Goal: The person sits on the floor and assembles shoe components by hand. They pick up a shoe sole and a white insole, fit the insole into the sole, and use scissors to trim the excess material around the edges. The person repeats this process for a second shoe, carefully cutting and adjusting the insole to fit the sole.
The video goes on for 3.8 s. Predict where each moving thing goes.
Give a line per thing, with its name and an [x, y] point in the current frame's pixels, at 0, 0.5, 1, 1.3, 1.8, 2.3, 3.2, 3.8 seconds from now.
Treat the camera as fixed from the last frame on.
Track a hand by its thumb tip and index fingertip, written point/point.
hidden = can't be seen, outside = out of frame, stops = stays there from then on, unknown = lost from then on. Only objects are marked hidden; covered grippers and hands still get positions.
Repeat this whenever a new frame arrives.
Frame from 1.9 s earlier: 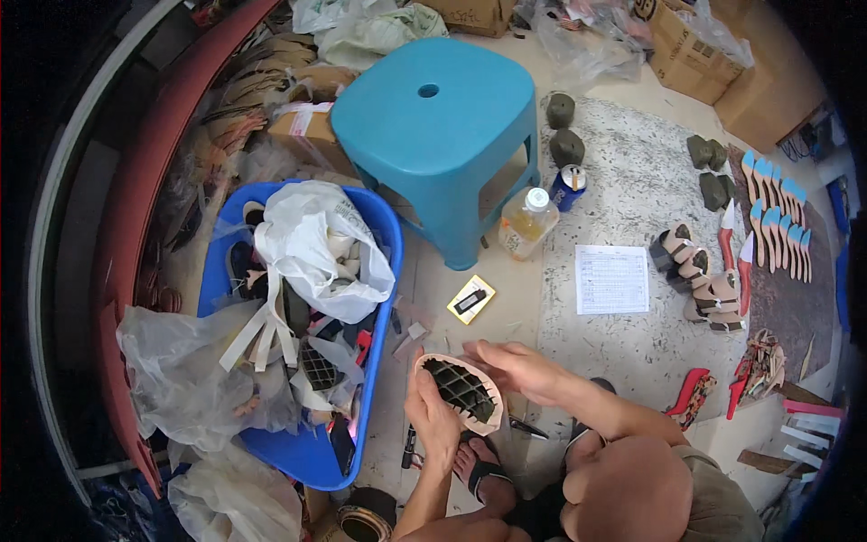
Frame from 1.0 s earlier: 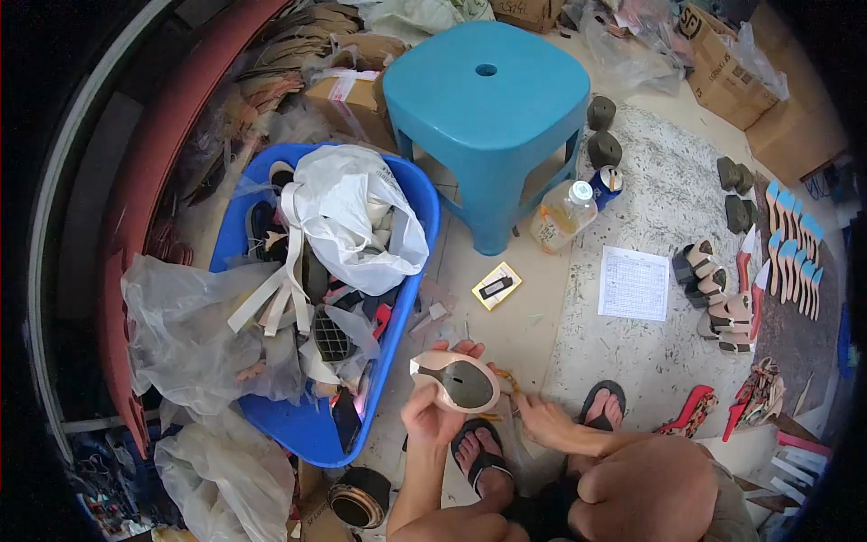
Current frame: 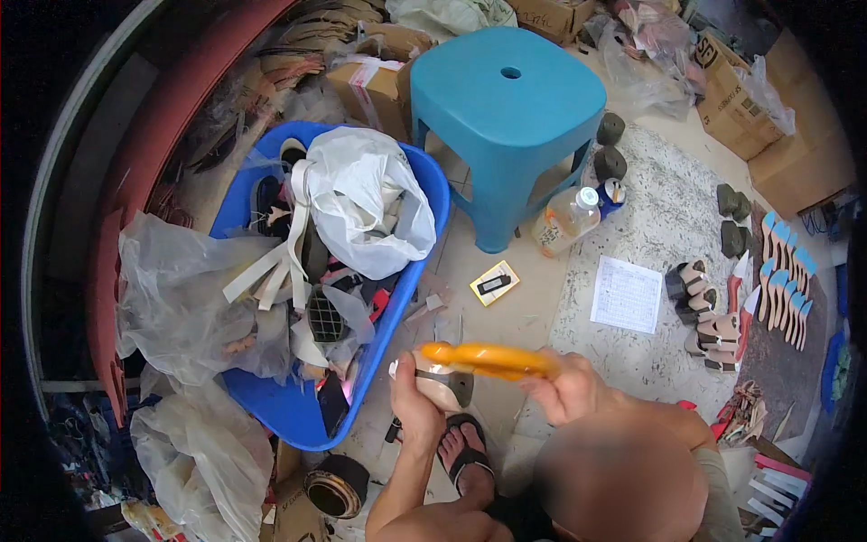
beige-wrapped wedge heel: [439, 386] [436, 370] [438, 380] [439, 381] [440, 380] [494, 415] [443, 370] [438, 380]
orange-handled scissors: [508, 362] [473, 392] [506, 366] [527, 352] [528, 337] [491, 361] [486, 376] [539, 377]
left hand: [401, 356]/[426, 345] [400, 353]/[430, 344] [398, 352]/[427, 341] [394, 354]/[427, 345] [408, 354]/[436, 343] [503, 407]/[505, 403] [404, 352]/[437, 347] [396, 352]/[432, 354]
right hand: [516, 388]/[522, 376] [504, 403]/[503, 387] [517, 386]/[514, 374] [521, 382]/[523, 372] [534, 364]/[536, 353] [504, 383]/[498, 377] [493, 392]/[488, 377] [538, 406]/[537, 369]

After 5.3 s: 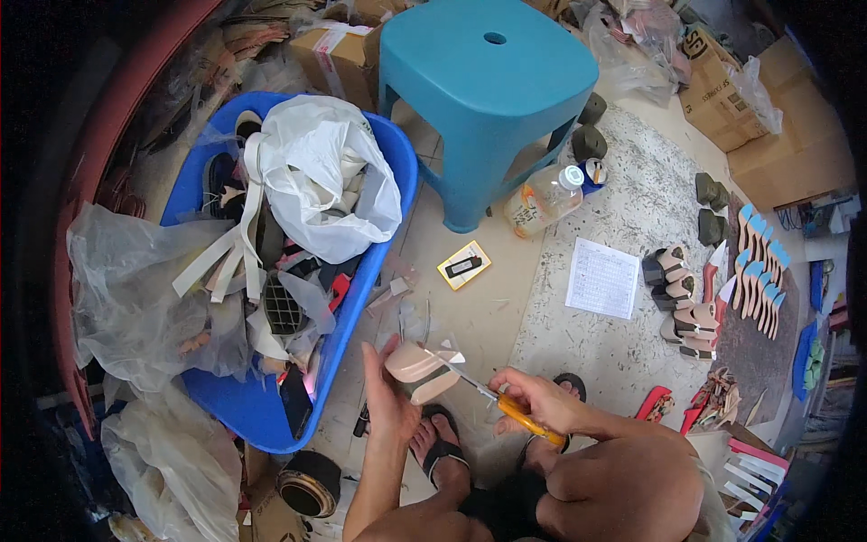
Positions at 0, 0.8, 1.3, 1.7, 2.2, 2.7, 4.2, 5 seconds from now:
beige-wrapped wedge heel: [423, 371] [441, 394] [437, 392] [438, 392] [433, 388] [403, 356] [467, 299] [683, 277]
orange-handled scissors: [508, 405] [526, 427] [522, 430] [521, 427] [519, 425] [491, 361] [542, 362] [542, 362]
left hand: [367, 346]/[404, 337] [448, 352]/[457, 361] [446, 347]/[450, 357] [446, 349]/[450, 359] [430, 343]/[441, 349] [362, 337]/[386, 310] [459, 265]/[477, 244] [551, 228]/[531, 228]
right hand: [493, 430]/[494, 394] [523, 452]/[510, 428] [516, 454]/[506, 428] [516, 453]/[505, 428] [519, 451]/[511, 424] [485, 380]/[479, 349] [567, 296]/[555, 253] [693, 285]/[694, 284]

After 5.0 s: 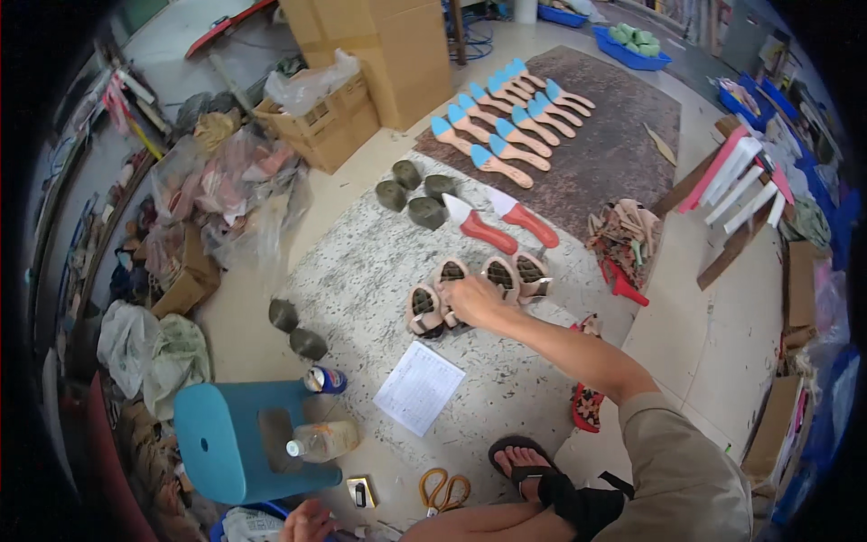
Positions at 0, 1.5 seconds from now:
red insole with floral upper: [587, 396] [584, 367]
left hand: [303, 517]/[313, 504] [380, 510]/[386, 504]
right hand: [453, 298]/[455, 293] [593, 358]/[593, 353]

